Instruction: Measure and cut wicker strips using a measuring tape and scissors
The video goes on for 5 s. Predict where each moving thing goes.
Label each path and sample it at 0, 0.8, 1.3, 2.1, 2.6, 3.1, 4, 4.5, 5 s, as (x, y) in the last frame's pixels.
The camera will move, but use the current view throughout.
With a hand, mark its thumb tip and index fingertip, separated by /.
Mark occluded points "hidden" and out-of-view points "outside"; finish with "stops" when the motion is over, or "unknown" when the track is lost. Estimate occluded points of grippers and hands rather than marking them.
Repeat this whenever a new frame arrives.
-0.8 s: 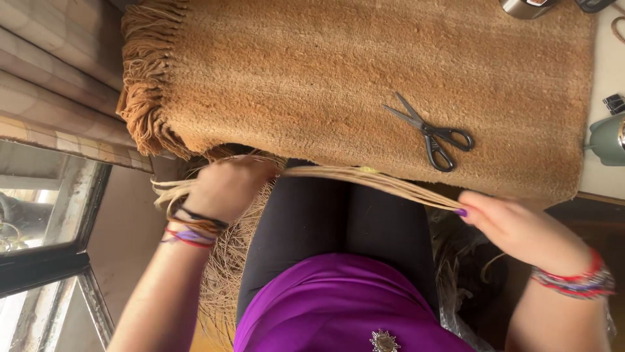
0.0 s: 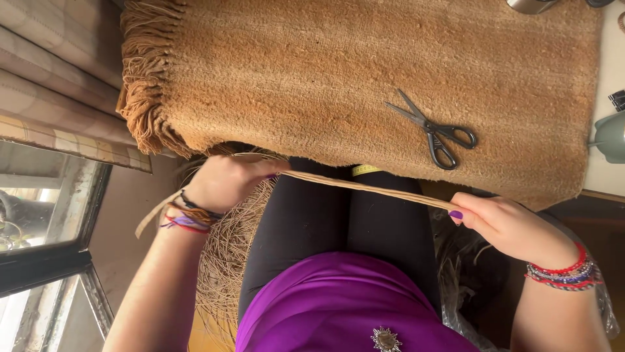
black-handled scissors: (432, 128) (432, 126) (421, 168) (362, 196) (429, 130) (435, 105) stops
bundle of wicker strips: (327, 181) (341, 192) (278, 172) (318, 199) (331, 174) (322, 181) hidden hidden hidden
yellow measuring tape: (365, 170) (365, 170) (365, 170) (365, 170) (365, 170) (365, 170) (377, 179) (351, 233) (298, 225)
single long wicker strip: hidden (442, 194) (385, 156) (399, 176) (412, 191) (379, 177) (397, 196) (360, 205) (336, 206)
left hand: (262, 174)/(287, 167) (372, 185)/(361, 182) (292, 168)/(291, 177) (325, 198)/(323, 205) (335, 181)/(339, 201) (323, 184)/(341, 173) (371, 191)/(364, 176) (337, 234)/(338, 229) (241, 211)/(245, 212)
right hand: (458, 215)/(464, 223) (445, 152)/(452, 125) (424, 190)/(419, 177) (364, 216)/(362, 221) (420, 164)/(429, 152) (384, 200)/(371, 196) (411, 206)/(407, 208) (382, 216)/(378, 215) (368, 212)/(360, 214)

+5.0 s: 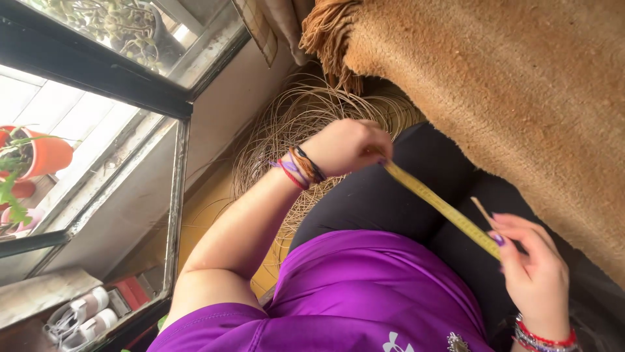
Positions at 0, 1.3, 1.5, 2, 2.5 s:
yellow measuring tape: (441, 207) (405, 190) (405, 203) (448, 243) (427, 226)
single long wicker strip: (483, 213) (416, 193) (400, 213) (476, 247) (448, 224)
left hand: (382, 158)/(387, 161) (327, 97)/(325, 101) (343, 129)/(340, 90) (468, 228)/(461, 227) (355, 146)/(357, 148)
right hand: (504, 238)/(491, 234) (519, 294)/(506, 290) (504, 288)/(491, 287) (522, 294)/(508, 283) (553, 329)/(541, 334)

